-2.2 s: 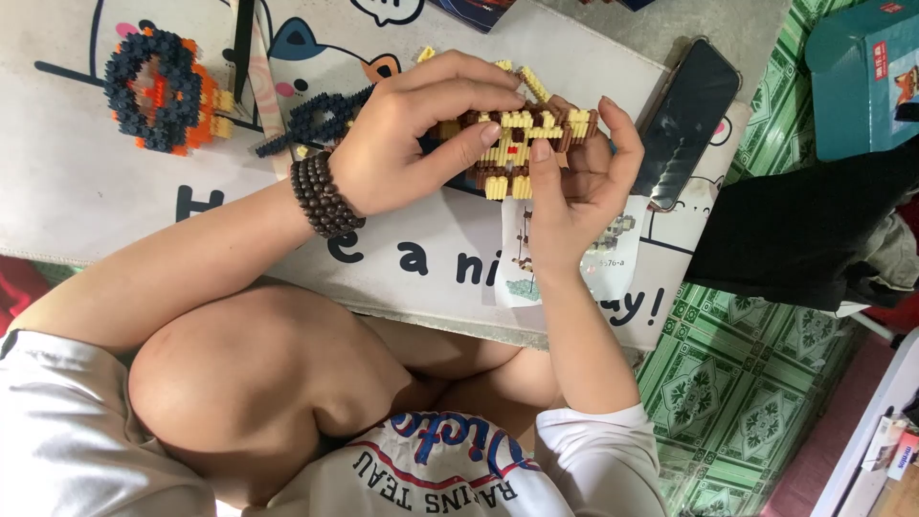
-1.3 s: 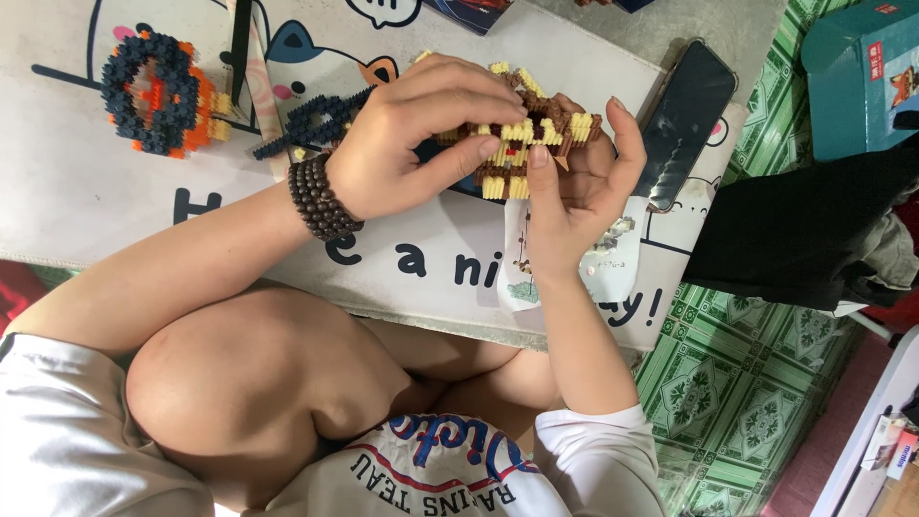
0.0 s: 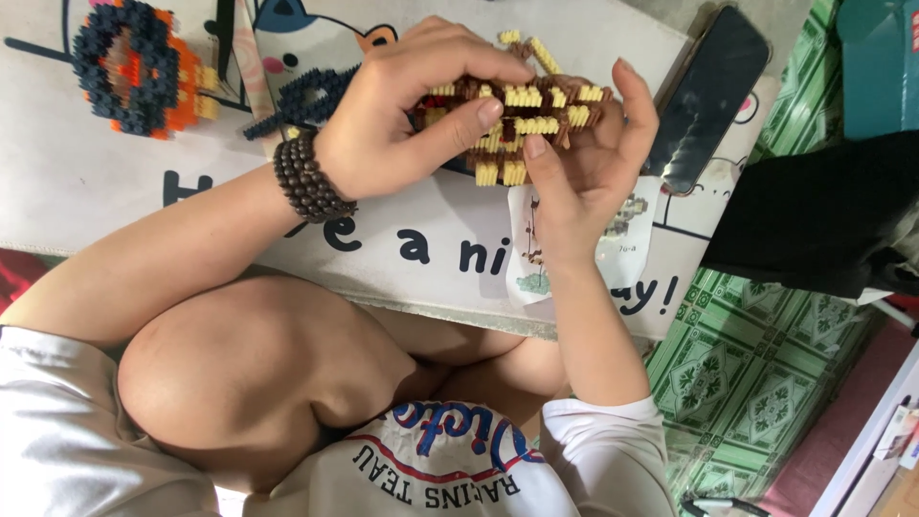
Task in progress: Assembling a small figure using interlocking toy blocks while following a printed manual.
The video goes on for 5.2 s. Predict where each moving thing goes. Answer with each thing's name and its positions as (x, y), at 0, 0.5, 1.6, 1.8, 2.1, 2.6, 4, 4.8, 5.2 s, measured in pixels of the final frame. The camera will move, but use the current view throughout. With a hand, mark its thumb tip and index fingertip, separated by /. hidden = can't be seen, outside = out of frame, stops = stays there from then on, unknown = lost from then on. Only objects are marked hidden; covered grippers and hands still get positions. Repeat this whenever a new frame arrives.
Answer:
brown and yellow ring-shaped block layer: (520, 95) (509, 58) (556, 181) (587, 239) (668, 409) outside (602, 253) (553, 300) (501, 283)
brown and yellow block monkey figure: (511, 146) (467, 173) (480, 170) stops
printed instruction sheet: (586, 238) (586, 238) (586, 238) (586, 238) (586, 238) (586, 238) (554, 262) (526, 285) (511, 279)
left hand: (495, 105)/(526, 77) (467, 74)/(494, 46) (510, 212)/(542, 199) (527, 274)/(552, 266) (573, 423)/(601, 438) outside (455, 355)/(482, 307) (493, 349)/(504, 303) (479, 306)/(481, 289)
right hand: (533, 137)/(619, 72) (500, 193)/(647, 82) (545, 423)/(530, 402) unknown

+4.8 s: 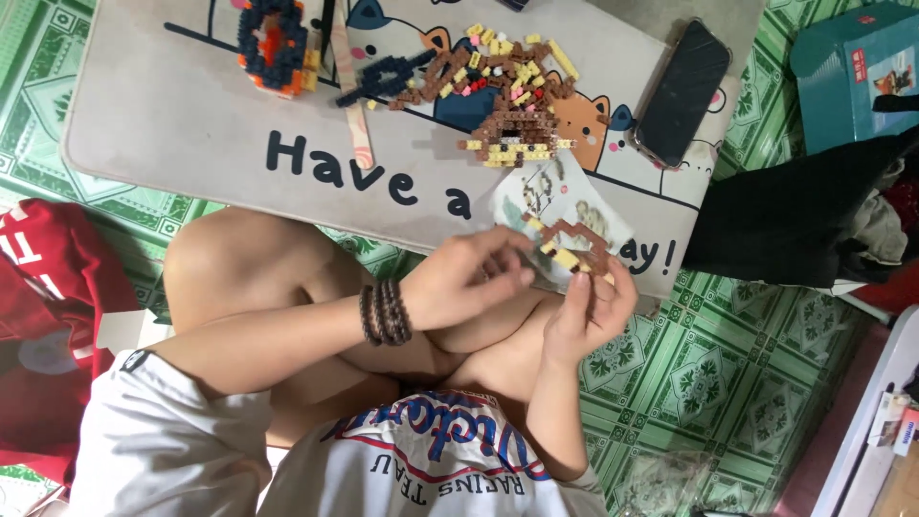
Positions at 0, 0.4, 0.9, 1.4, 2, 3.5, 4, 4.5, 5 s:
brown and yellow ring-shaped block layer: (572, 247) (530, 228) (529, 227) (529, 234) (512, 219) (456, 204) (429, 190) (428, 189) (429, 206)
printed instruction sheet: (557, 208) (546, 201) (546, 201) (546, 201) (546, 201) (546, 201) (541, 212) (561, 246) (588, 273)
small yellow and brown brick: hidden hidden hidden hidden (473, 192) (415, 137) stops
left hand: (526, 278)/(532, 245) (514, 243)/(513, 234) (518, 252)/(520, 240) (522, 258)/(524, 236) (508, 244)/(491, 240) (342, 96)/(361, 86) (342, 102)/(357, 90) (374, 94)/(374, 101) (389, 93)/(383, 94)
right hand: (592, 272)/(617, 260) (540, 245)/(575, 219) (538, 243)/(576, 217) (539, 249)/(558, 234) (526, 241)/(548, 227) (531, 223)/(532, 207) (435, 227)/(437, 208) (411, 227)/(422, 203) (390, 258)/(419, 221)

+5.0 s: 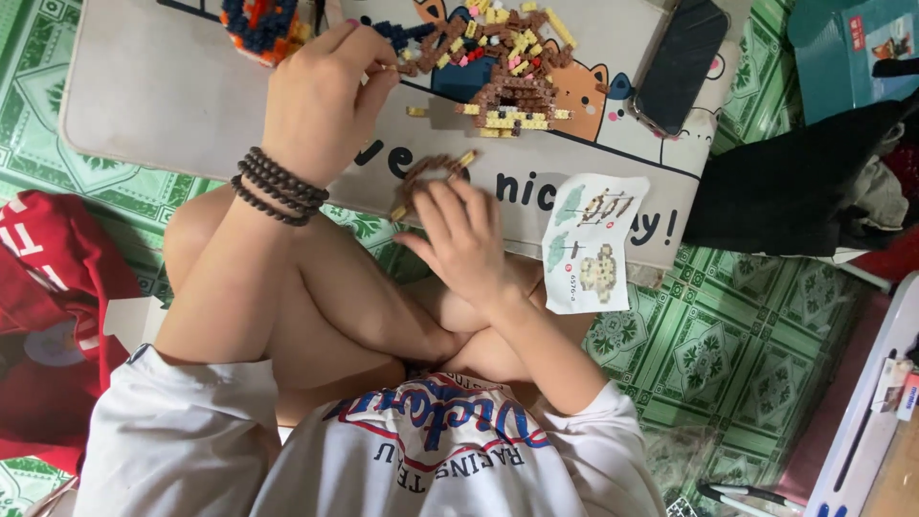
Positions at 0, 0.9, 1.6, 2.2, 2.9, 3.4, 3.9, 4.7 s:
brown and yellow ring-shaped block layer: (432, 181) (575, 180) (564, 183) (555, 189) (556, 189) (557, 189) (556, 200) (558, 202)
printed instruction sheet: (593, 243) (534, 258) (513, 231) stops
left hand: (390, 64)/(384, 65) (530, 244)/(530, 240) (522, 216)/(525, 210) (531, 196)/(538, 194) (526, 190)/(539, 185) (524, 185)/(533, 180) (528, 189)/(537, 187) (536, 195)/(544, 192)
right hand: (395, 235)/(423, 196) (576, 196)/(573, 202) (553, 203)/(560, 198) (542, 208)/(555, 184) (542, 208)/(554, 183) (542, 213)/(537, 192) (537, 216)/(541, 202) (548, 210)/(545, 204)

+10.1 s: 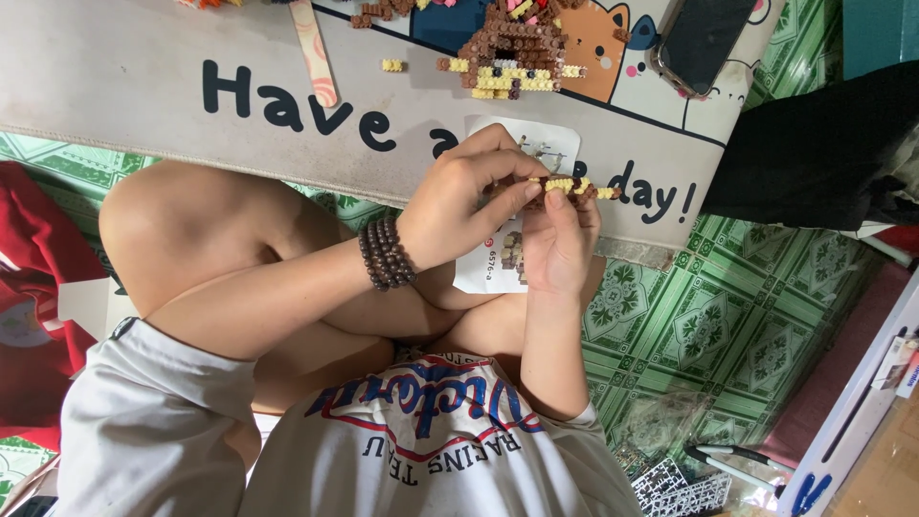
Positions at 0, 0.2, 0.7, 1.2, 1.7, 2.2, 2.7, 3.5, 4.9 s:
brown and yellow ring-shaped block layer: (560, 187) (560, 186) (559, 186) (559, 187) (555, 187) (556, 188) (556, 187) (555, 189) (526, 178)
left hand: (536, 181)/(545, 176) (533, 174)/(544, 174) (533, 173)/(545, 173) (531, 174)/(543, 174) (527, 171)/(542, 172) (531, 172)/(545, 173) (529, 172)/(544, 174) (529, 178)/(540, 182) (518, 176)/(512, 171)
right hand: (550, 187)/(557, 183) (553, 188)/(559, 181) (554, 183)/(559, 179) (556, 183)/(559, 177) (552, 184)/(558, 176) (552, 188)/(557, 181) (550, 189)/(555, 189) (546, 189)/(550, 193) (537, 185)/(533, 170)

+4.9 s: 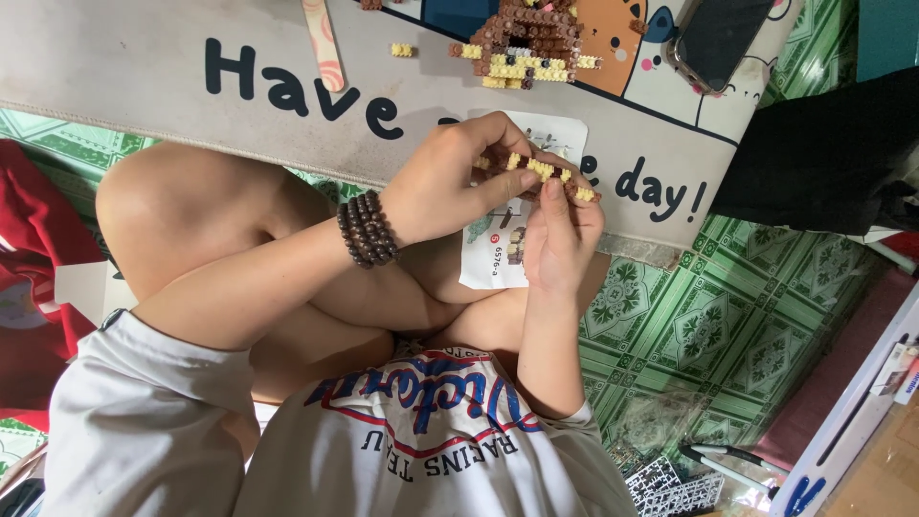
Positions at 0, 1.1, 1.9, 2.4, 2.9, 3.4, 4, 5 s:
brown and yellow ring-shaped block layer: (538, 171) (501, 176) (504, 177) (495, 188) (491, 174) (506, 166) (520, 143) (529, 139)
printed instruction sheet: (517, 205) (517, 205) (517, 205) (517, 205) (517, 205) (517, 205) (492, 206) (503, 221)
left hand: (530, 169)/(524, 163) (500, 178)/(492, 164) (498, 184)/(491, 174) (478, 126)/(482, 108) outside outside (474, 76)/(465, 78) (521, 129)/(517, 133)
right hand: (548, 179)/(545, 164) (516, 191)/(519, 174) (520, 190)/(529, 171) (511, 188)/(521, 162) (519, 182)/(523, 154) (532, 178)/(534, 142) (534, 160)/(550, 117) (528, 160)/(546, 124)

